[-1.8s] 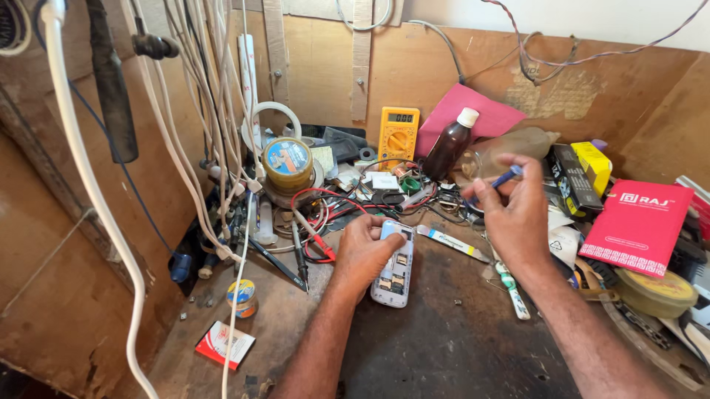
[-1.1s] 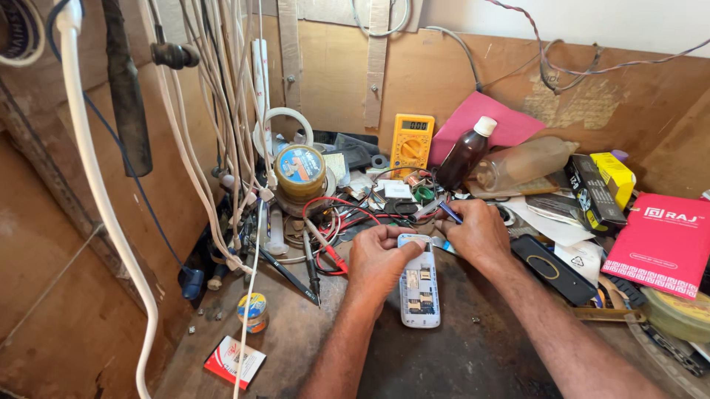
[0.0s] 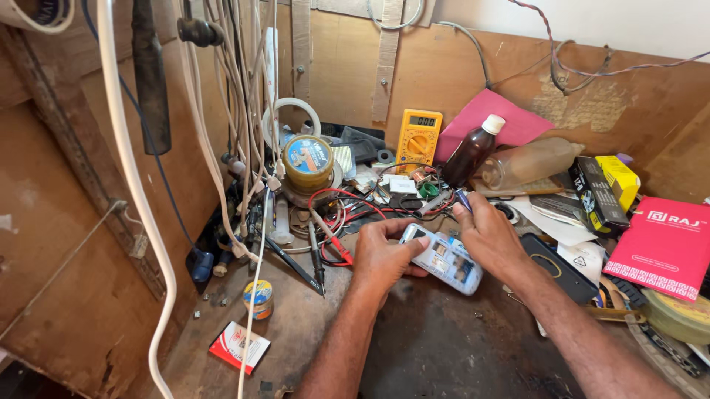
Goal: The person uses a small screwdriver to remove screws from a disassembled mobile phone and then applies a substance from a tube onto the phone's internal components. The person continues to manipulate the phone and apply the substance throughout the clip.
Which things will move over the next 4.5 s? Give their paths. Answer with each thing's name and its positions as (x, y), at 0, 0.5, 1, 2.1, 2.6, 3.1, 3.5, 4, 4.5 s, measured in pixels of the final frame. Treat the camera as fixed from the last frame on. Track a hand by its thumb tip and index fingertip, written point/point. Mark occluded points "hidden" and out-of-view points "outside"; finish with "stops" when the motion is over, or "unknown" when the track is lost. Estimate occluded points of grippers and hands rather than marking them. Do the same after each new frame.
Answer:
light blue opened mobile phone: (442, 259) (436, 254) (436, 254) (429, 263) (429, 261) (429, 258) (422, 253) stops
small blue screwdriver: (465, 204) (479, 218) (480, 216) (484, 249) (478, 241) (488, 225) (455, 227) (446, 229) (447, 231)
left hand: (427, 239)/(418, 222) (421, 241)/(416, 227) (419, 240)/(411, 230) (410, 243)/(406, 237) (411, 243)/(406, 237) (417, 246)/(407, 231) (417, 244)/(418, 241) (416, 247)/(417, 241) (420, 248)/(422, 244)
right hand: (458, 207)/(464, 208) (468, 227)/(469, 230) (473, 221)/(483, 223) (479, 259)/(480, 249) (465, 257)/(475, 251) (474, 235)/(479, 242) (442, 235)/(443, 234) (432, 234)/(438, 233) (429, 238)/(437, 236)

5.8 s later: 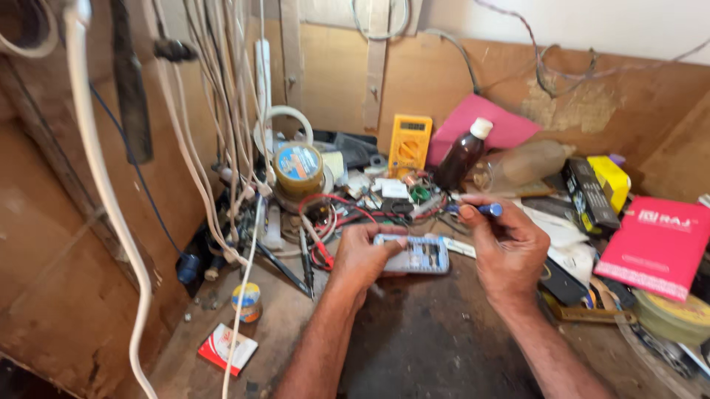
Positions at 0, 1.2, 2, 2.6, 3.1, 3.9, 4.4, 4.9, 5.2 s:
small blue screwdriver: (475, 209) (467, 228) (461, 231) (449, 220) (442, 215) (440, 213) (436, 207) (446, 226) (446, 219)
left hand: (406, 241)/(406, 233) (408, 243)/(411, 230) (408, 243)/(411, 231) (409, 244)/(412, 231) (407, 245)/(412, 233) (407, 243)/(410, 231) (401, 242)/(404, 230) (415, 256)/(417, 244) (414, 250)/(416, 238)
right hand: (465, 208)/(467, 199) (470, 225)/(478, 207) (463, 227)/(471, 211) (439, 219)/(458, 208) (432, 215)/(448, 206) (427, 210)/(450, 200) (420, 209)/(439, 198) (432, 231)/(450, 212) (429, 217)/(457, 202)

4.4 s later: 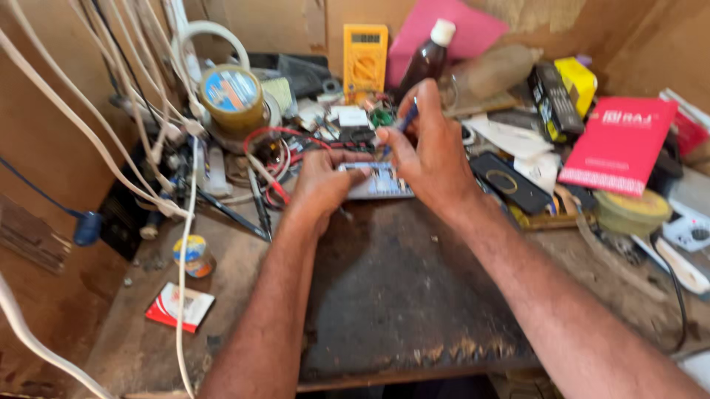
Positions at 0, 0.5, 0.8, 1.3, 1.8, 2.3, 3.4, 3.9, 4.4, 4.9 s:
light blue opened mobile phone: (377, 181) (393, 194) (391, 186) (392, 190) (391, 192) (389, 190) (389, 190) (393, 187) (398, 177) (390, 186)
small blue screwdriver: (403, 125) (415, 147) (415, 139) (412, 141) (414, 145) (408, 143) (415, 145) (436, 143) (510, 103) (530, 171)
left hand: (369, 173)/(372, 160) (385, 187)/(387, 174) (383, 180)/(385, 167) (382, 183)/(384, 171) (382, 186)/(384, 174) (381, 185)/(384, 171) (383, 182)/(383, 170) (388, 185)/(387, 166) (392, 172)/(382, 156) (393, 181)/(387, 166)
right hand: (385, 129)/(406, 113) (399, 154)/(418, 129) (395, 138)/(426, 116) (396, 149)/(419, 126) (400, 151)/(418, 128) (394, 149)/(411, 121) (398, 148)/(426, 129) (419, 144)/(446, 112) (495, 118)/(497, 122) (518, 184)/(527, 177)

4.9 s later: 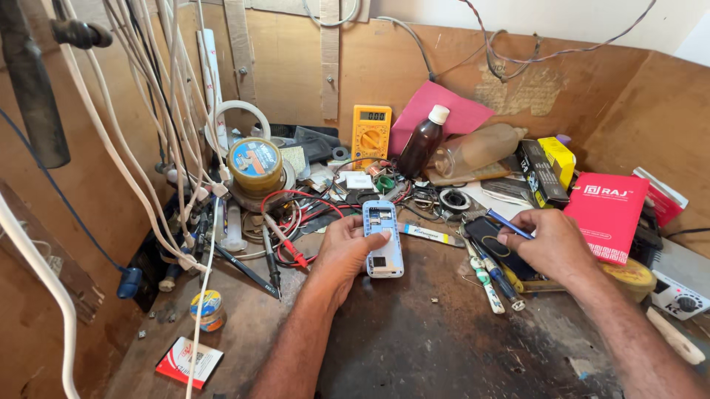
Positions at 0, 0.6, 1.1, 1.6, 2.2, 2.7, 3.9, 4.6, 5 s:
light blue opened mobile phone: (383, 239) (382, 239) (382, 239) (382, 239) (382, 238) (382, 239) (366, 237) (374, 245) (379, 251)
small blue screwdriver: (511, 226) (506, 222) (500, 226) (508, 215) (512, 216) (500, 231) (423, 243) stops
left hand: (386, 235)/(380, 220) (384, 232)/(380, 221) (383, 234)/(376, 221) (382, 233)/(378, 220) (381, 234)/(376, 222) (382, 233)/(377, 221) (360, 209)/(353, 210) (358, 220)/(349, 211) (368, 224)/(359, 205)
right hand: (501, 238)/(509, 231) (497, 234)/(509, 226) (496, 239)/(502, 230) (506, 228)/(514, 224) (502, 229)/(509, 220) (486, 244)/(494, 234) (414, 257)/(421, 248) (411, 263)/(419, 254) (417, 253)/(424, 252)

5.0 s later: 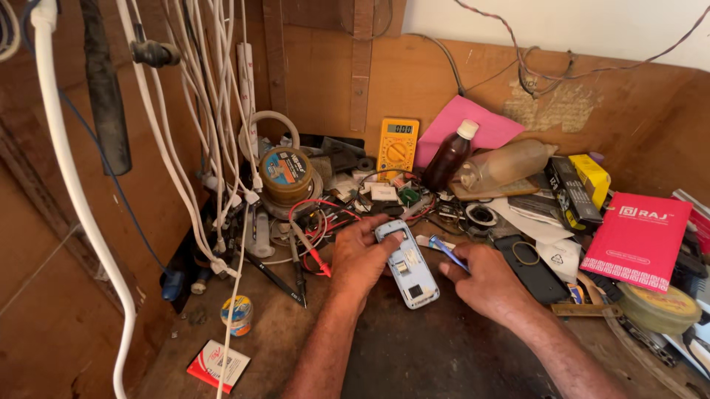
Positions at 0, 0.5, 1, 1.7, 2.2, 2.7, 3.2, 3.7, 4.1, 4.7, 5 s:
light blue opened mobile phone: (407, 264) (423, 255) (428, 264) (434, 271) stops
small blue screwdriver: (450, 255) (447, 207) (413, 213) (413, 220) (421, 217) (425, 190) (443, 211) (438, 219) (434, 222) (424, 220) (417, 220)
left hand: (397, 236)/(388, 217) (404, 239)/(398, 226) (406, 241)/(414, 236) (410, 247)/(415, 250) stops
right hand: (445, 268)/(452, 267) (432, 222)/(430, 225) (404, 229)/(405, 233) (408, 238)/(406, 238) (409, 236)/(408, 235) (420, 203)/(412, 206) (436, 217)/(447, 185) (432, 223)/(440, 193) (430, 225)/(439, 195) (412, 221)/(428, 208) (409, 225)/(426, 212)

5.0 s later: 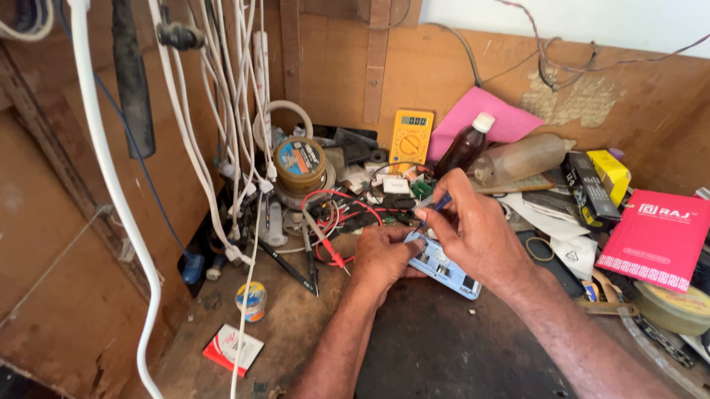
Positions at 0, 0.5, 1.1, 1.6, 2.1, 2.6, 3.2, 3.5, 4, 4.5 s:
right hand: (424, 215)/(442, 202) (423, 215)/(431, 196) (422, 206)/(442, 189) (425, 210)/(442, 188) (424, 226)/(433, 201) (419, 224)/(426, 198) (418, 216)/(437, 192) (419, 217)/(428, 194) stops

